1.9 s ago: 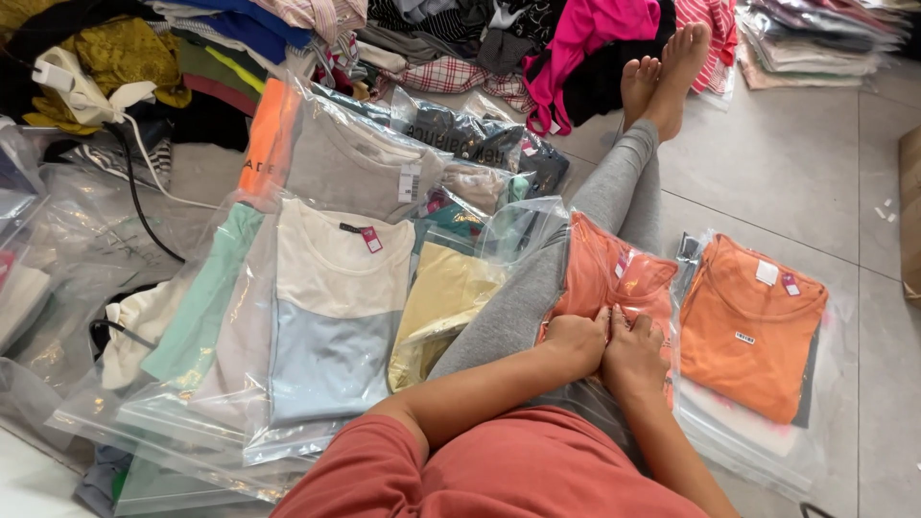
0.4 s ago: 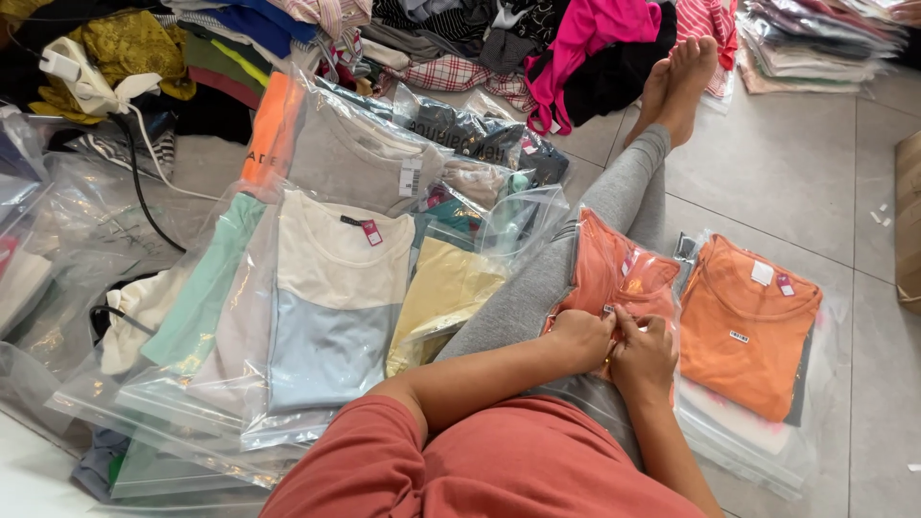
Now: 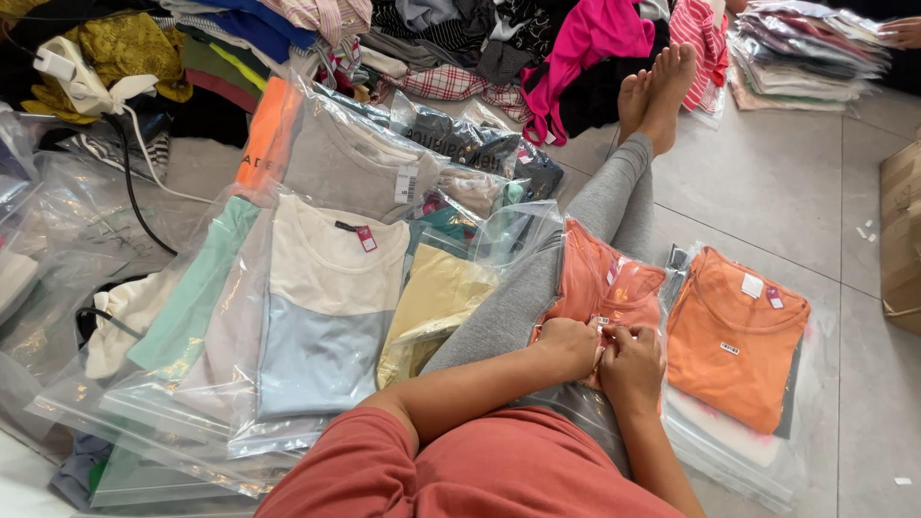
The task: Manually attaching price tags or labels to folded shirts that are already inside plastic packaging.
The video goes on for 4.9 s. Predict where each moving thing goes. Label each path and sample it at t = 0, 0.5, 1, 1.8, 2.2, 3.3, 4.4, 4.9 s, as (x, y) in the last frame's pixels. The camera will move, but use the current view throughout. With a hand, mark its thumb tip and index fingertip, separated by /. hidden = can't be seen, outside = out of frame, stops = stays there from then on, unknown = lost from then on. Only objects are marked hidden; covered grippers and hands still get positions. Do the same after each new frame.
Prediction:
left hand: (597, 344)/(592, 319) (600, 347)/(590, 314) (599, 349)/(588, 327) (594, 342)/(583, 326) (593, 340)/(582, 317) (601, 339)/(591, 304) (594, 336)/(584, 291) (590, 327)/(589, 307)
right hand: (612, 344)/(603, 329) (614, 345)/(598, 323) (616, 345)/(602, 322) (598, 349)/(597, 325) (605, 341)/(604, 323) (605, 342)/(605, 314) (609, 342)/(620, 305) (603, 343)/(599, 313)

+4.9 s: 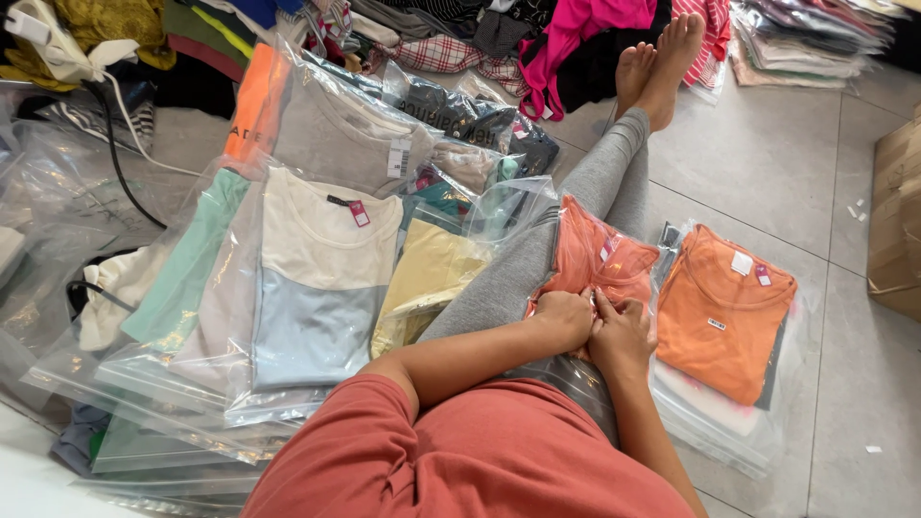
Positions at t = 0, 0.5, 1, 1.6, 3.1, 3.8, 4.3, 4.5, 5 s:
bagged coral sunflower shirt: (597, 281) (592, 279) (595, 281) (596, 288) (596, 295) (597, 314) (748, 336) (741, 338) (716, 327)
small white number label: (593, 298) (588, 293) (590, 298) hidden hidden (596, 313) (742, 335) (739, 341) (718, 333)
left hand: (585, 306)/(585, 286) (574, 318)/(584, 298) (586, 314)/(588, 303) (579, 334)/(575, 313) (573, 339)/(572, 310) (556, 321)/(544, 294) (689, 317)/(679, 306) (643, 342)/(639, 323) (614, 322)/(615, 307)
right hand: (599, 322)/(595, 292) (595, 321)/(602, 287) (598, 321)/(594, 297) (584, 336)/(584, 303) (588, 338)/(582, 313) (633, 345)/(642, 340) (820, 366)/(828, 345) (804, 397)/(832, 391) (665, 347)/(704, 331)

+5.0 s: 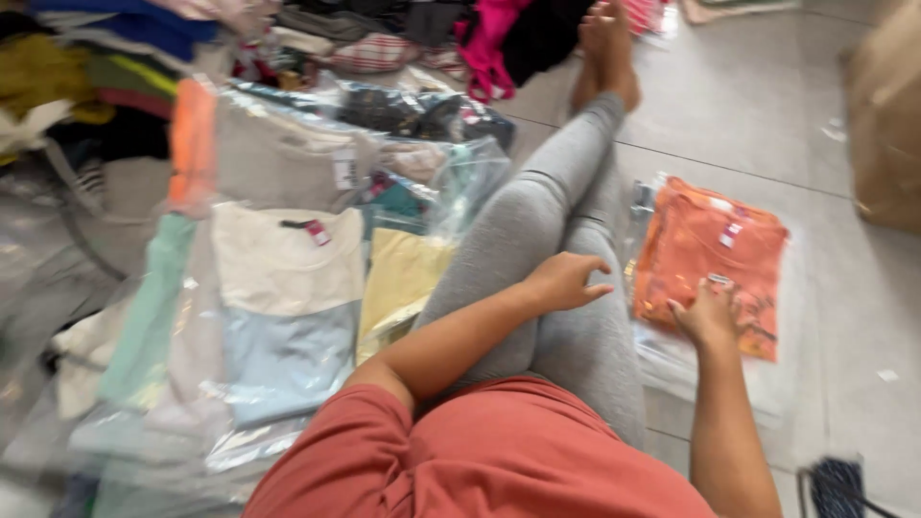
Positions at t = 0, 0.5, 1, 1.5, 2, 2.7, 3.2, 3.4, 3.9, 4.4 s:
small clear bag of labels: (468, 184) (468, 184) (468, 184) (468, 184) (468, 184) (468, 184) (486, 194) (465, 204) (471, 244) (461, 241)
left hand: (606, 286)/(606, 271) (586, 250)/(596, 245) (582, 270)/(595, 245) (577, 270)/(590, 256) (596, 281)/(599, 279) (495, 225)/(493, 205) (502, 244)/(496, 242) (503, 253)/(502, 247) (481, 218)/(484, 223) (504, 195)/(507, 197)
right hand: (666, 302)/(703, 279) (569, 284)/(573, 258) (583, 274)/(588, 261) (577, 277)/(581, 268) (649, 304)/(666, 314) (636, 316)/(632, 299) (488, 203)/(530, 182) (499, 219)/(498, 204) (490, 288)/(486, 283) (484, 288)/(480, 281)

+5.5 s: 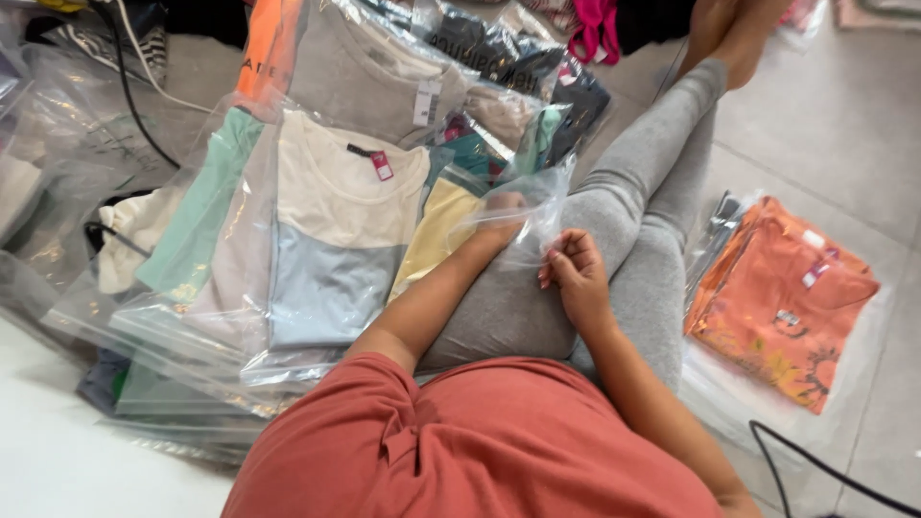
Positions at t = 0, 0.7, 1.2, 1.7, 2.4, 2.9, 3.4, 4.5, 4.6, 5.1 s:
bagged pale yellow shirt: (436, 233) (436, 233) (436, 233) (436, 233) (436, 233) (436, 233) (452, 241) (701, 216) (638, 261) (753, 230)
small clear bag of labels: (521, 216) (539, 218) (540, 218) (560, 199) stops
left hand: (534, 215)/(527, 211) (522, 219)/(521, 209) (506, 224)/(526, 219) (543, 260)/(570, 256) (555, 322)/(587, 311) (485, 225)/(500, 223) (457, 231)/(424, 218) (609, 268)/(611, 268) (569, 290)/(573, 287) (544, 255)/(553, 250)
right hand: (553, 252)/(559, 240) (570, 248)/(580, 239) (569, 249)/(578, 241) (590, 269)/(587, 238) (611, 311)/(612, 306) (677, 402)/(681, 406) (652, 348)/(660, 366) (811, 322)/(739, 284) (808, 318)/(728, 293) (818, 244)/(833, 223)

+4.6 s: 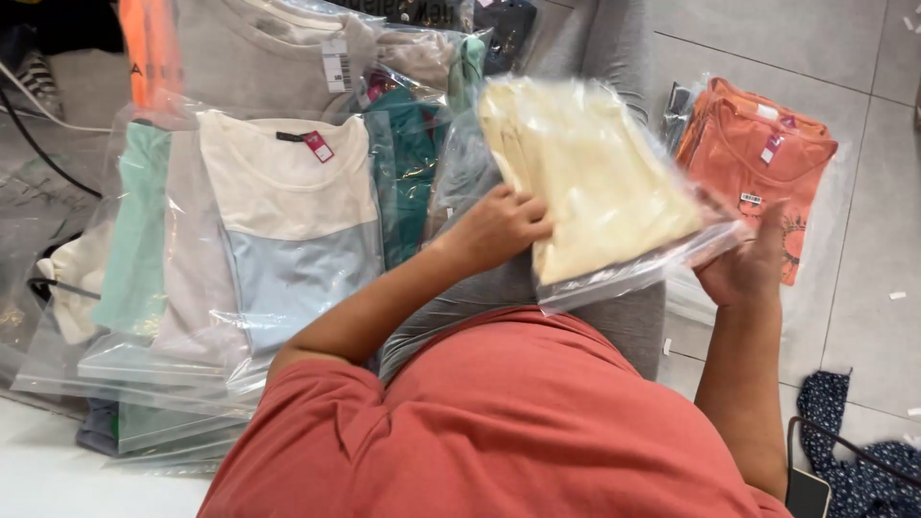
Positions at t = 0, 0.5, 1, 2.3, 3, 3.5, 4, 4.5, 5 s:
bagged pale yellow shirt: (597, 187) (715, 128) (596, 201) stops
small white number label: hidden hidden (538, 197) (565, 183) (589, 182) (584, 182) stops
left hand: (535, 231)/(538, 228) (503, 199)/(511, 191) (533, 190)/(555, 180) (557, 180)/(569, 160) (581, 185)/(582, 177) (571, 177)/(573, 174) (579, 182)/(579, 179) stops
right hand: (791, 204)/(704, 195) (793, 124)/(808, 94) (537, 274)/(510, 256) (587, 181)/(579, 174) (600, 181)/(604, 179) (601, 182)/(595, 178) (593, 186)/(591, 184) stops

